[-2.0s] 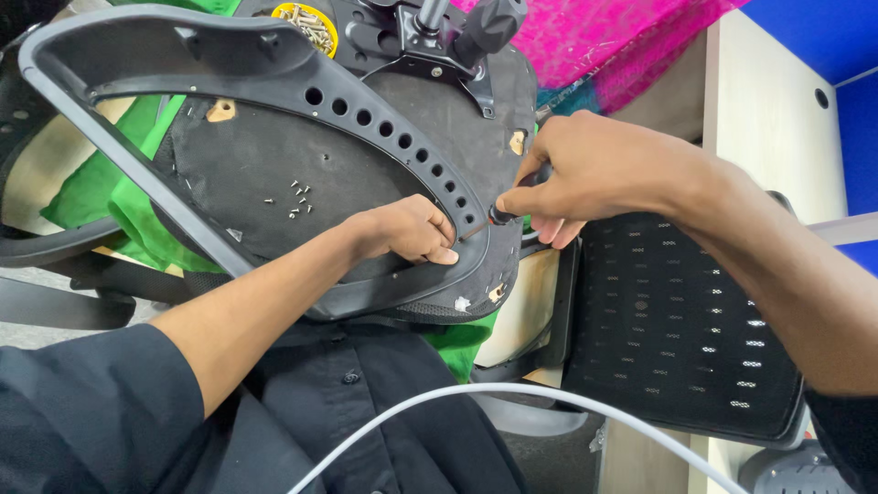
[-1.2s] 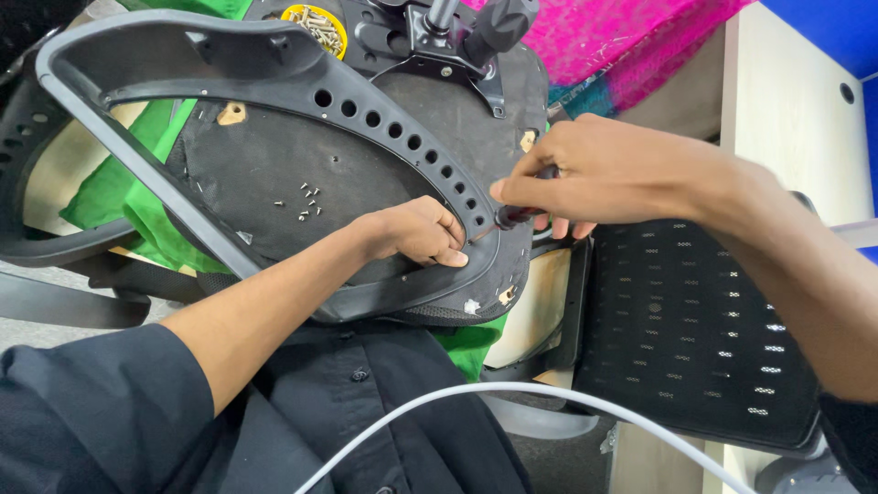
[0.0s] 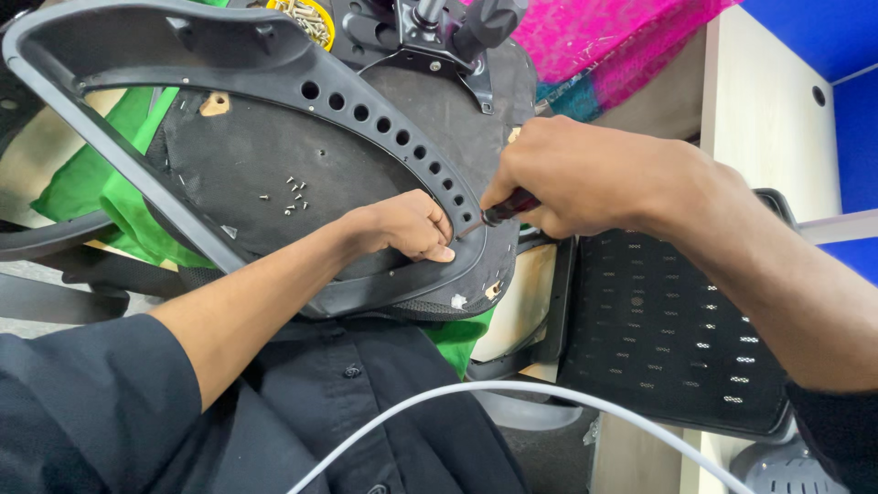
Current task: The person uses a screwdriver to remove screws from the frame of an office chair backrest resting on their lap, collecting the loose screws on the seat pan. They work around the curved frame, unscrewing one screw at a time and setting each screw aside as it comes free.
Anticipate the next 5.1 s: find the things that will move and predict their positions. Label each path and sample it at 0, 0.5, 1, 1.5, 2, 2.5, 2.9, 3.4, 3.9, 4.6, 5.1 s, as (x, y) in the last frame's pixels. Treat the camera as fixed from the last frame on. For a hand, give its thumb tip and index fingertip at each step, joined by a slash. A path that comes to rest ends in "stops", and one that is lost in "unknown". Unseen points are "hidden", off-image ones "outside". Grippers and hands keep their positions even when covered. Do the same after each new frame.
red and black screwdriver: (509, 207) (493, 207) (506, 197) (501, 189) (507, 208) (498, 208) (514, 184) (488, 188) (493, 208) (498, 210) (490, 209)
right hand: (535, 215)/(489, 202) (511, 192)/(469, 206) (501, 183)/(519, 174) (493, 207)/(504, 190) (513, 219)/(473, 214) (513, 226)/(443, 188) (497, 212)/(508, 176) (479, 218)/(481, 192) (496, 228)/(476, 206) (538, 213)/(473, 211) (504, 195)/(481, 212)

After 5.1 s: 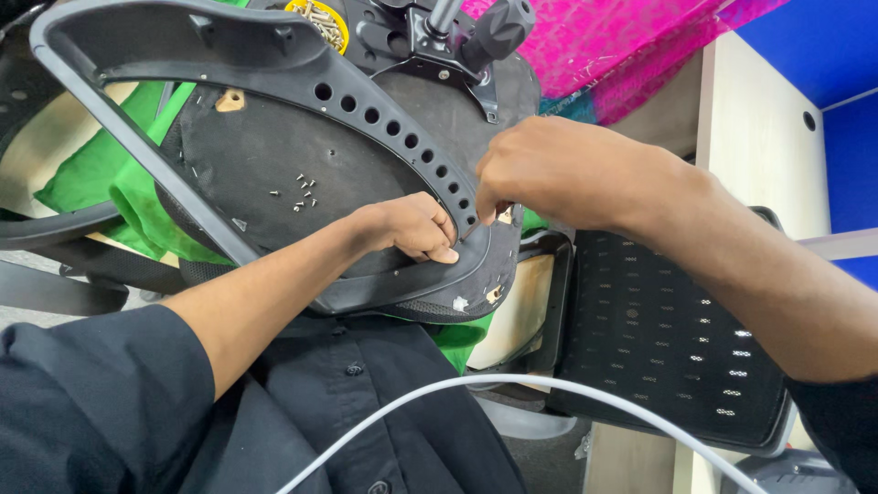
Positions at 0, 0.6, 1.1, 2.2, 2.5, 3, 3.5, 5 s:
red and black screwdriver: (497, 210) (502, 179) (493, 191) (492, 199) (499, 174) (488, 193) (497, 188) (504, 189)
right hand: (511, 196)/(488, 212) (491, 216)/(490, 183) (488, 215)/(502, 188) (501, 220)/(438, 192) (477, 205)/(481, 158) (496, 209)/(475, 189) (479, 224)/(478, 183) (485, 215)/(496, 180)

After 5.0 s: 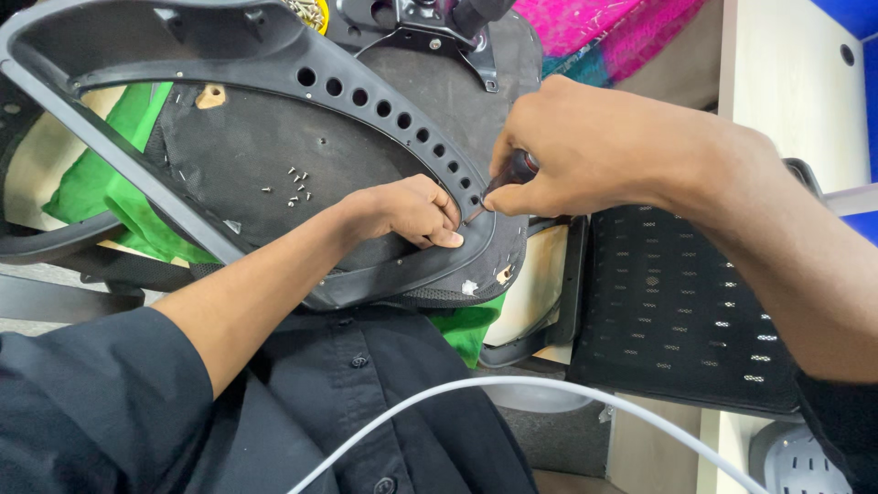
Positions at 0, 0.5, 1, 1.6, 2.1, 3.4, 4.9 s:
red and black screwdriver: (509, 174) (518, 175) (514, 170) (521, 164) (513, 182) (523, 167) (524, 165)
right hand: (491, 203)/(500, 165) (524, 202)/(490, 177) (504, 202)/(515, 161) (500, 195)/(550, 164) (520, 207)/(491, 176) (489, 203)/(528, 171) (498, 198)/(488, 132)

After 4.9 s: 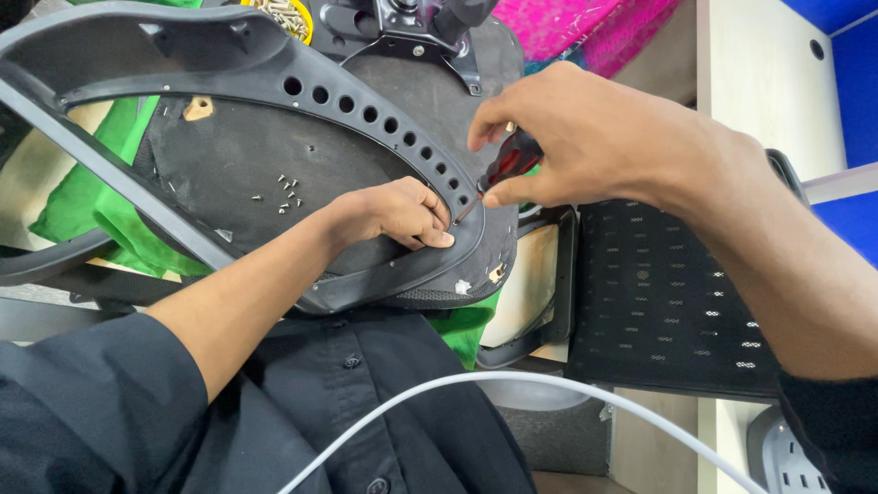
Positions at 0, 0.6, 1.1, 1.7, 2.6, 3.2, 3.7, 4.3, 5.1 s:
right hand: (482, 198)/(470, 134) (511, 189)/(481, 157) (484, 184)/(493, 144) (482, 191)/(515, 152) (471, 201)/(492, 158) (493, 195)/(485, 165) (490, 181)/(502, 147) (484, 174)/(517, 143) (492, 188)/(499, 156)

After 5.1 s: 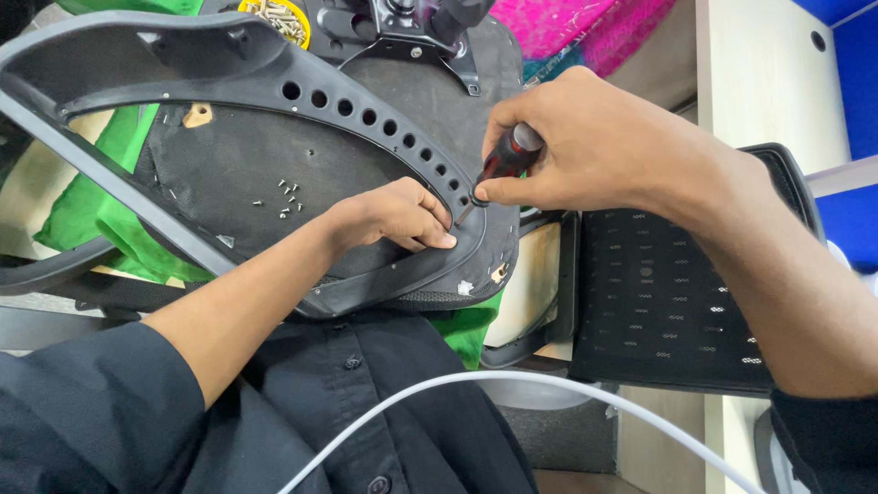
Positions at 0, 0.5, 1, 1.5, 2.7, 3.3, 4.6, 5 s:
red and black screwdriver: (503, 161) (555, 142) (542, 145) (484, 121) (595, 164) (614, 210) (541, 245) (536, 250)
black plastic chair frame with holes: (258, 81) (268, 88) (271, 94) (271, 94) (271, 94) (271, 94) (340, 114) (347, 114)
small dark screw: (456, 225) (457, 227) (438, 205) (319, 175) (362, 187) hidden hidden hidden
left hand: (449, 242)/(448, 230) (454, 246)/(445, 228) (440, 218)/(445, 207) (322, 182)/(320, 179) (362, 194)/(365, 177) (337, 107)/(338, 137) (446, 289)/(460, 269) (450, 292)/(464, 270)
right hand: (490, 191)/(497, 159) (546, 166)/(548, 136) (526, 171)/(525, 130) (477, 137)/(489, 107) (594, 153)/(614, 136) (612, 205)/(631, 186) (517, 252)/(540, 225) (512, 259)/(528, 229)

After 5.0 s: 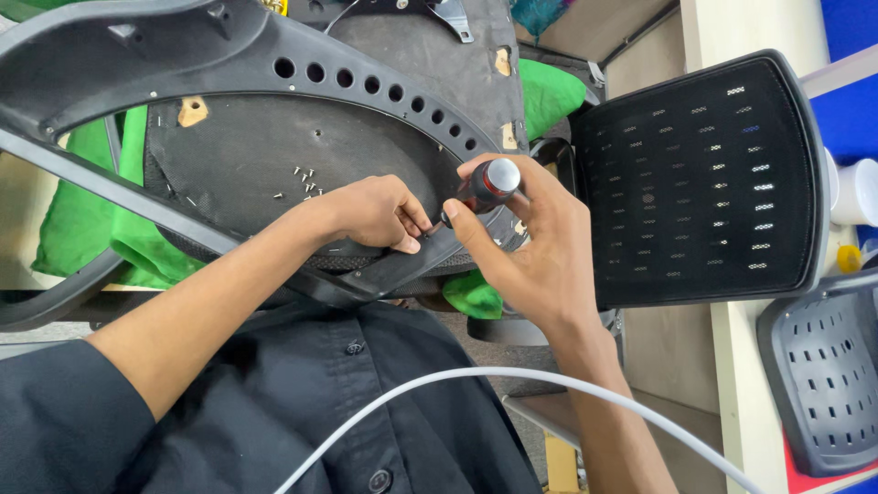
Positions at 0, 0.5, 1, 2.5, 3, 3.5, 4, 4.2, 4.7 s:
red and black screwdriver: (479, 193) (472, 202) (496, 228) (475, 227) (463, 219) (489, 227) (456, 228) (455, 232) (473, 250)
right hand: (455, 207)/(468, 172) (510, 172)/(464, 188) (525, 215)/(481, 231) (484, 209)/(459, 238) (484, 207)/(469, 197) (508, 195)/(476, 229) (461, 193)/(444, 224) (471, 199)/(444, 216) (480, 228)/(456, 258)

